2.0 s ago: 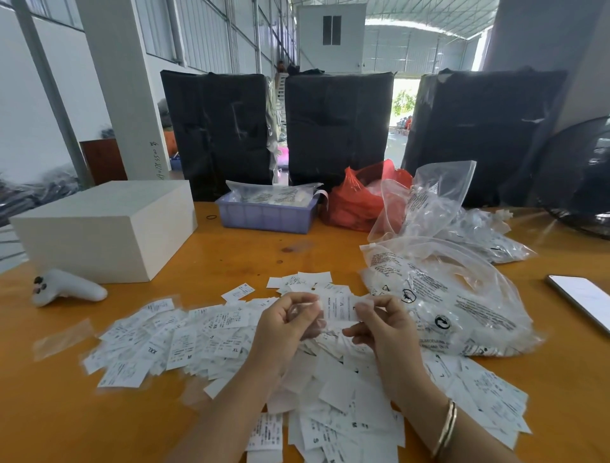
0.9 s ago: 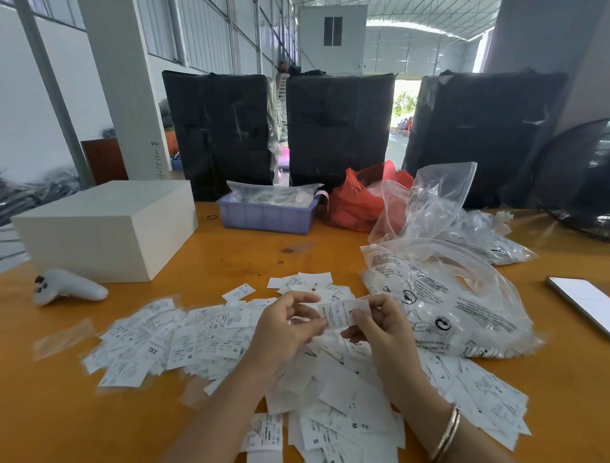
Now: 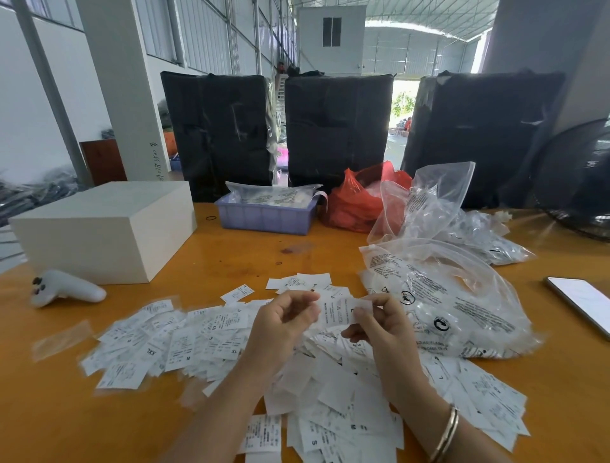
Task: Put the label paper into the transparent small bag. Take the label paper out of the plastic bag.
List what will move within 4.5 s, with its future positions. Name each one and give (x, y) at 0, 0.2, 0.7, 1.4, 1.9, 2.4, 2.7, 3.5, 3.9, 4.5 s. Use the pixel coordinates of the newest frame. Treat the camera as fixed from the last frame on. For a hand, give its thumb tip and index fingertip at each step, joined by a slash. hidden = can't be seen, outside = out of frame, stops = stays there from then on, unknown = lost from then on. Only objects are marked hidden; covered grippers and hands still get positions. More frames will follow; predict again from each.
white printed label: (343, 311) (341, 316) (333, 310) (239, 295) hidden hidden hidden hidden hidden hidden
small transparent bag: (334, 312) (335, 317) (330, 311) (238, 296) hidden hidden hidden hidden hidden hidden
small transparent bag: hidden hidden hidden hidden hidden hidden (340, 270) (296, 301) (306, 301) (311, 302)
white printed label: hidden hidden hidden hidden hidden hidden hidden hidden (336, 313) (343, 302)
left hand: (318, 306)/(318, 295) (323, 316)/(324, 301) (325, 317)/(325, 301) (246, 292)/(241, 278) (259, 301)/(250, 282) (266, 301)/(262, 286) (314, 293)/(315, 285) (284, 297)/(277, 287) (295, 307)/(297, 289) (301, 306)/(304, 285)
right hand: (354, 310)/(356, 310) (353, 311)/(354, 313) (342, 315)/(339, 306) (424, 249)/(409, 238) (412, 286)/(415, 291) (425, 261)/(428, 282) (361, 274)/(354, 278) (336, 319)/(330, 299) (334, 302)/(332, 309) (344, 303)/(348, 286)

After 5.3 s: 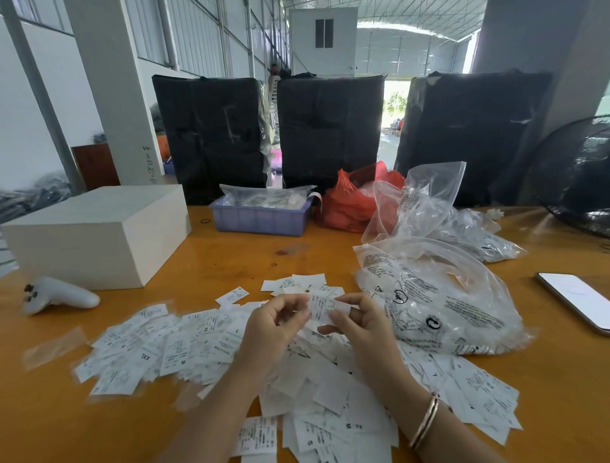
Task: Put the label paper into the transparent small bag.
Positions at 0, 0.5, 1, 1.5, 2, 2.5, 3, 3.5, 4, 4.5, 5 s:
white printed label: (327, 308) (349, 297) (340, 303) (329, 311) (332, 308) (337, 307) (340, 304) (329, 317) (333, 308) (335, 308) (327, 319)
right hand: (329, 310)/(333, 304) (347, 298)/(350, 296) (340, 304)/(342, 303) (330, 309)/(333, 311) (334, 306)/(336, 308) (337, 307)/(337, 305) (340, 302)/(342, 301) (330, 313)/(327, 311) (336, 305)/(336, 305) (337, 305)/(337, 306) (327, 317)/(326, 315)

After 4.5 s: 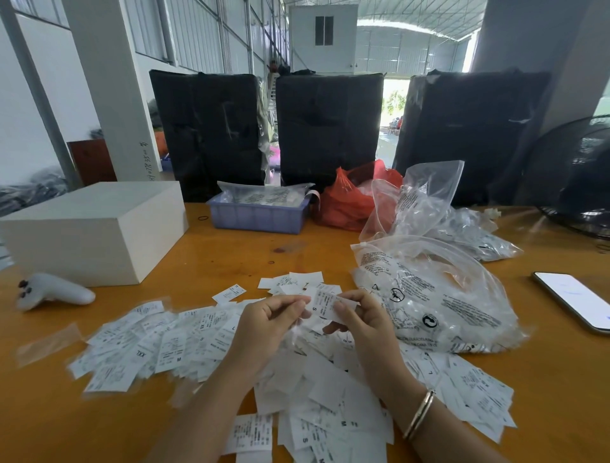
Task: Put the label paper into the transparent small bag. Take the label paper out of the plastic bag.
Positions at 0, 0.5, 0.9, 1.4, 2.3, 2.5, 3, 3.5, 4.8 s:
small transparent bag: (315, 306) (313, 314) (316, 308) (321, 305) (318, 315) (311, 306) (272, 313) hidden hidden
white printed label: (332, 305) (323, 317) (326, 309) (330, 304) (322, 315) (312, 306) (272, 313) hidden hidden
left hand: (302, 302)/(310, 296) (303, 303)/(306, 295) (305, 306)/(308, 293) (307, 310)/(309, 293) (311, 316)/(312, 297) (303, 304)/(302, 289) (273, 292)/(272, 288) (263, 304)/(262, 295) (318, 314)/(318, 293)
right hand: (334, 303)/(334, 304) (324, 315)/(323, 313) (333, 307)/(331, 298) (330, 307)/(334, 292) (319, 319)/(314, 288) (324, 312)/(320, 294) (331, 310)/(315, 287) (419, 253)/(402, 241) (332, 298)/(329, 303)

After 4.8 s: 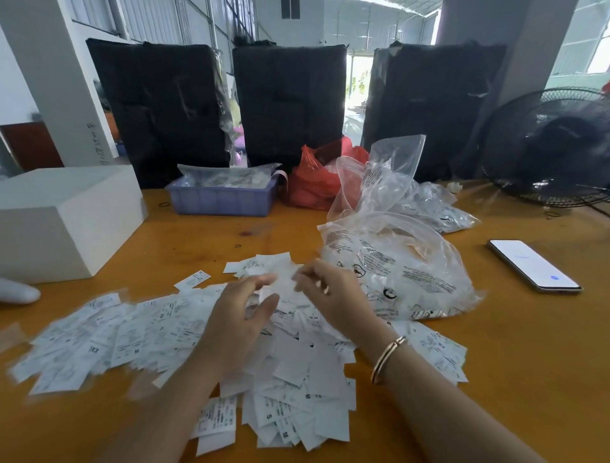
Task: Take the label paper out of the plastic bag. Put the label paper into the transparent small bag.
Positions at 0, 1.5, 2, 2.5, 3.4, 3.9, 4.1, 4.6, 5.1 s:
small transparent bag: (285, 284) (274, 294) (281, 290) (277, 287) (278, 296) (283, 292) (282, 300) (231, 296) hidden
white printed label: hidden (291, 298) (305, 278) (299, 291) (288, 299) (282, 292) (282, 300) (231, 296) hidden
left hand: (280, 294)/(281, 272) (259, 284)/(264, 276) (268, 287)/(273, 277) (265, 284)/(268, 274) (270, 285)/(275, 277) (274, 290)/(273, 278) (283, 294)/(279, 279) (227, 284)/(225, 275) (240, 295)/(241, 285)
right hand: (295, 277)/(292, 282) (290, 299)/(287, 297) (306, 278)/(295, 275) (299, 294)/(295, 273) (297, 300)/(284, 282) (299, 290)/(301, 287) (288, 301)/(288, 304) (353, 244)/(339, 238) (378, 264)/(373, 272)

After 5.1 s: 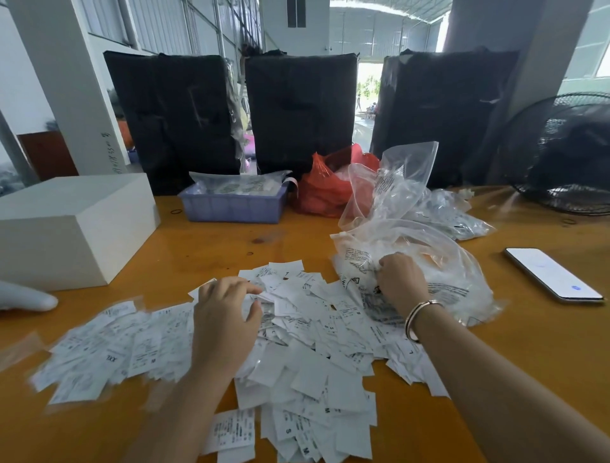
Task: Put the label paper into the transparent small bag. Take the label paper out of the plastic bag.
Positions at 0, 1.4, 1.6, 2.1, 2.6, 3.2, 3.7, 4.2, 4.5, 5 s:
white printed label: hidden hidden hidden hidden (338, 314) (338, 296) (325, 301) (333, 282) (327, 283) (321, 294)
left hand: (255, 304)/(257, 294) (301, 314)/(303, 312) (288, 305)/(290, 306) (286, 304)/(287, 302) (282, 300)/(290, 290) (281, 298)/(290, 292) (280, 296)/(287, 292) (297, 305)/(296, 293) (295, 302)/(293, 291) (290, 297)/(291, 290)
right hand: (393, 273)/(388, 281) (316, 303)/(308, 285) (341, 287)/(325, 284) (320, 325)/(320, 308) (325, 301)/(325, 307) (336, 288)/(340, 262) (334, 304)/(313, 298) (321, 289)/(327, 274) (325, 283)/(329, 286) (314, 291)/(316, 304)

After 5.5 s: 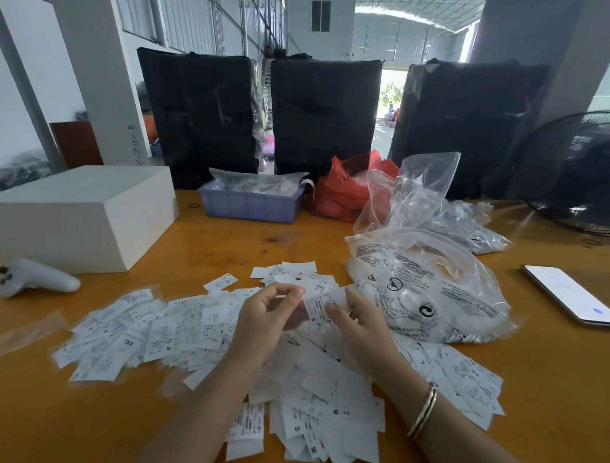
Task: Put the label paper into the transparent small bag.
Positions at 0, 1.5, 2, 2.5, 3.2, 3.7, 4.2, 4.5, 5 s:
small transparent bag: (307, 309) (307, 307) (310, 305) (313, 305) (312, 296) (308, 300) (306, 300) (308, 307) (312, 304)
left hand: (300, 288)/(304, 289) (300, 286)/(301, 284) (292, 284)/(296, 288) (304, 292)/(308, 290) (296, 284)/(297, 281) (296, 284)/(298, 281) (295, 282)/(295, 281) (297, 284)/(296, 284) (307, 296)/(303, 287)
right hand: (325, 302)/(334, 316) (316, 307)/(316, 318) (323, 307)/(328, 321) (321, 305)/(323, 314) (324, 298)/(320, 307) (317, 302)/(319, 315) (314, 303)/(315, 316) (316, 307)/(323, 323) (320, 307)/(338, 327)

